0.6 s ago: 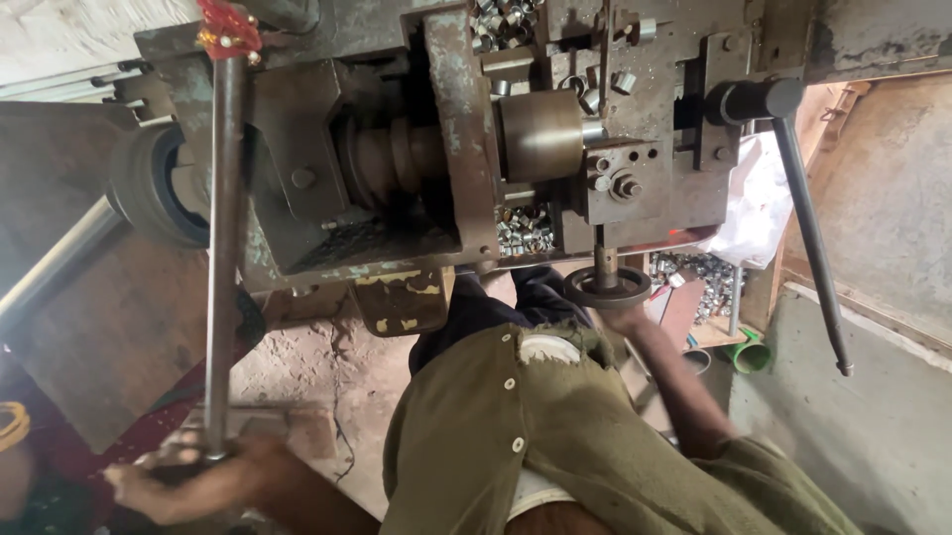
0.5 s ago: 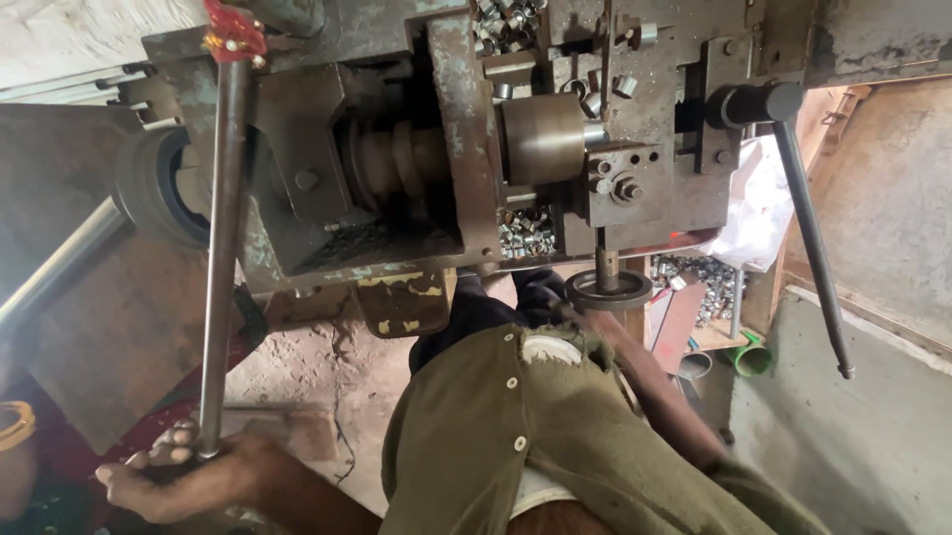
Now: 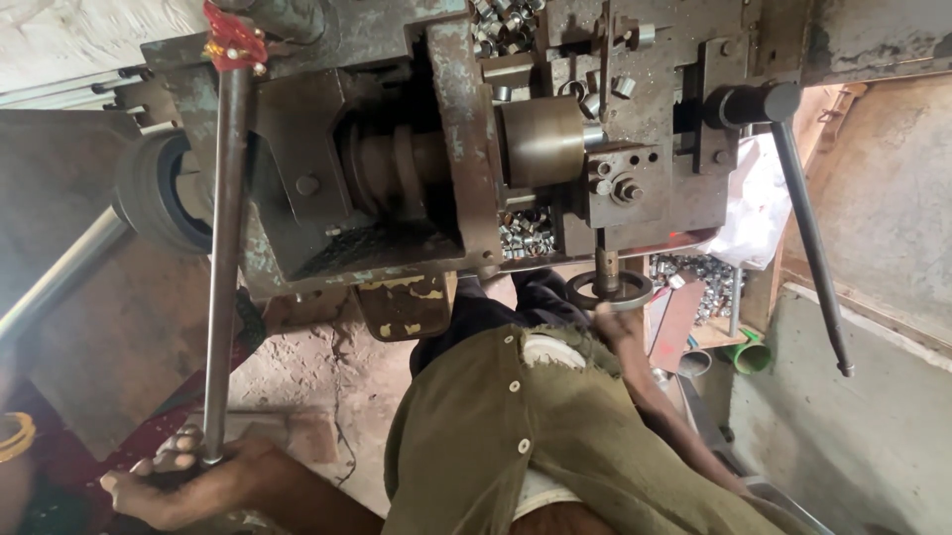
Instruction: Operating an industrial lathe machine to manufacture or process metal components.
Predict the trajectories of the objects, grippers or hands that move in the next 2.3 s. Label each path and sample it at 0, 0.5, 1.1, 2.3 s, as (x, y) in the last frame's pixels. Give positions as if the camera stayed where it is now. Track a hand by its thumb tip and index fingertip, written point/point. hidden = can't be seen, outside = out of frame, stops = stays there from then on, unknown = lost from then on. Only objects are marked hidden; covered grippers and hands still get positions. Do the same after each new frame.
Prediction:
left hand: (166, 451)/(122, 475) (166, 448)/(123, 477) (173, 437)/(126, 473) (201, 432)/(127, 477)
right hand: (593, 311)/(586, 311) (675, 285)/(645, 313) (575, 290)/(581, 292) (629, 302)/(621, 293)

